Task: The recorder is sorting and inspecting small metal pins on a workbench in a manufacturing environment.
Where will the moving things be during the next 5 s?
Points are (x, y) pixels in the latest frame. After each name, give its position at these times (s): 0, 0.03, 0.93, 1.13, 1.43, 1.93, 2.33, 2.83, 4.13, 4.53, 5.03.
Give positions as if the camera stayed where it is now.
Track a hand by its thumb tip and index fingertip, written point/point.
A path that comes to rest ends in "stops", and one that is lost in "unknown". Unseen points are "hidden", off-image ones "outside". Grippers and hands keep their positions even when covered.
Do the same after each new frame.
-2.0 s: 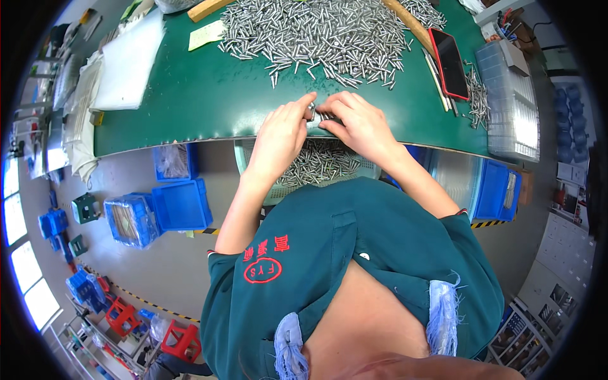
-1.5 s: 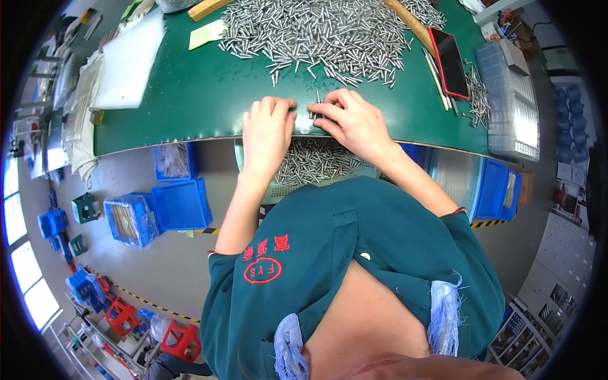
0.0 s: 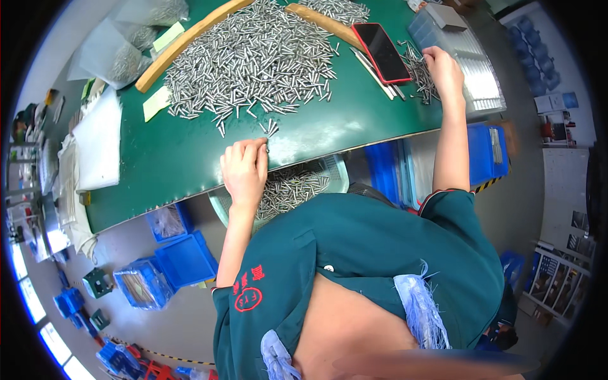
small bunch of metal pins: (271, 128) (271, 128) (271, 128) (274, 134) (273, 141) (277, 143) (275, 144) (276, 145) (288, 167) (290, 163) (285, 160)
left hand: (264, 147)/(264, 142) (264, 147)/(264, 142) (263, 133)/(260, 124) (259, 146)/(258, 138) (262, 155)/(257, 147) (269, 150)/(268, 145) (269, 150)/(263, 143) (271, 155)/(266, 150) (284, 167)/(301, 167) (289, 165)/(306, 166) (282, 165)/(300, 166)
right hand: (424, 49)/(425, 46) (426, 52)/(428, 49) (282, 127)/(271, 119) (287, 130)/(274, 124) (283, 136)/(274, 131) (288, 140)/(290, 134) (288, 152)/(279, 139) (288, 150)/(282, 142) (295, 171)/(287, 165) (300, 165)/(286, 158) (292, 163)/(276, 144)

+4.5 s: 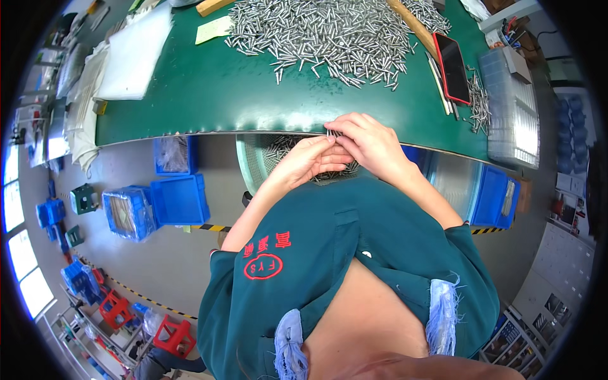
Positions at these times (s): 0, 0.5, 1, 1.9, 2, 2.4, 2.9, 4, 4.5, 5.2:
left hand: (330, 135)/(345, 143) (329, 133)/(344, 141) (329, 135)/(341, 143) (330, 134)/(337, 145) (330, 135)/(336, 145) (331, 137)/(334, 147) (327, 141)/(332, 149) (323, 144)/(328, 153) (324, 143)/(332, 156) (325, 147)/(328, 158)
right hand: (343, 139)/(332, 127) (340, 134)/(330, 110) (341, 135)/(329, 112) (339, 133)/(330, 115) (339, 133)/(330, 118) (338, 133)/(330, 123) (339, 125)/(333, 134) (328, 137)/(318, 118) stops

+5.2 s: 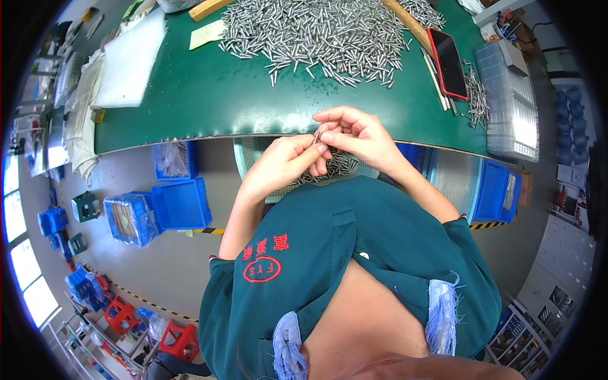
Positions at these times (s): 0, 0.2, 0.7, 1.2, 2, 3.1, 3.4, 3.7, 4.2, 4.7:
small bunch of metal pins: (318, 138) (325, 143) (341, 130) hidden hidden hidden hidden hidden hidden hidden
small bunch of metal pins: hidden hidden hidden hidden (317, 92) (317, 92) (331, 93) (345, 98) (338, 105) (364, 106)
left hand: (322, 147)/(326, 159) (326, 157)/(326, 158) (294, 153)/(294, 144) (262, 134)/(268, 125) (307, 89)/(305, 84) (281, 84)/(276, 80) (313, 95)/(307, 90) (297, 97)/(299, 89) (314, 83)/(307, 78) (246, 86)/(236, 84)
right hand: (326, 134)/(314, 120) (325, 131)/(314, 123) (338, 116)/(330, 103) outside (338, 111)/(337, 99) (417, 132)/(421, 129) (405, 126)/(402, 115) (339, 108)/(337, 96) (329, 111)/(330, 103) (352, 114)/(352, 104)

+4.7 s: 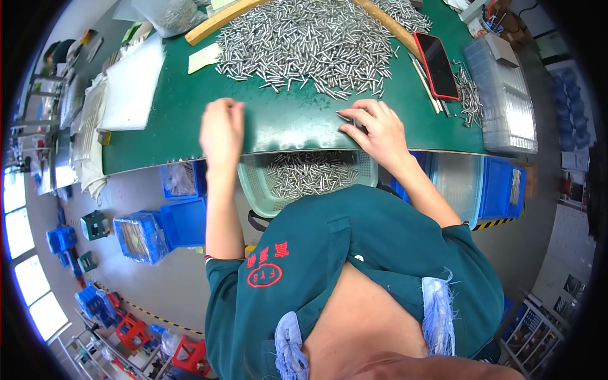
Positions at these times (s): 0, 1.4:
left hand: (244, 107)/(234, 106) (316, 105)/(312, 103)

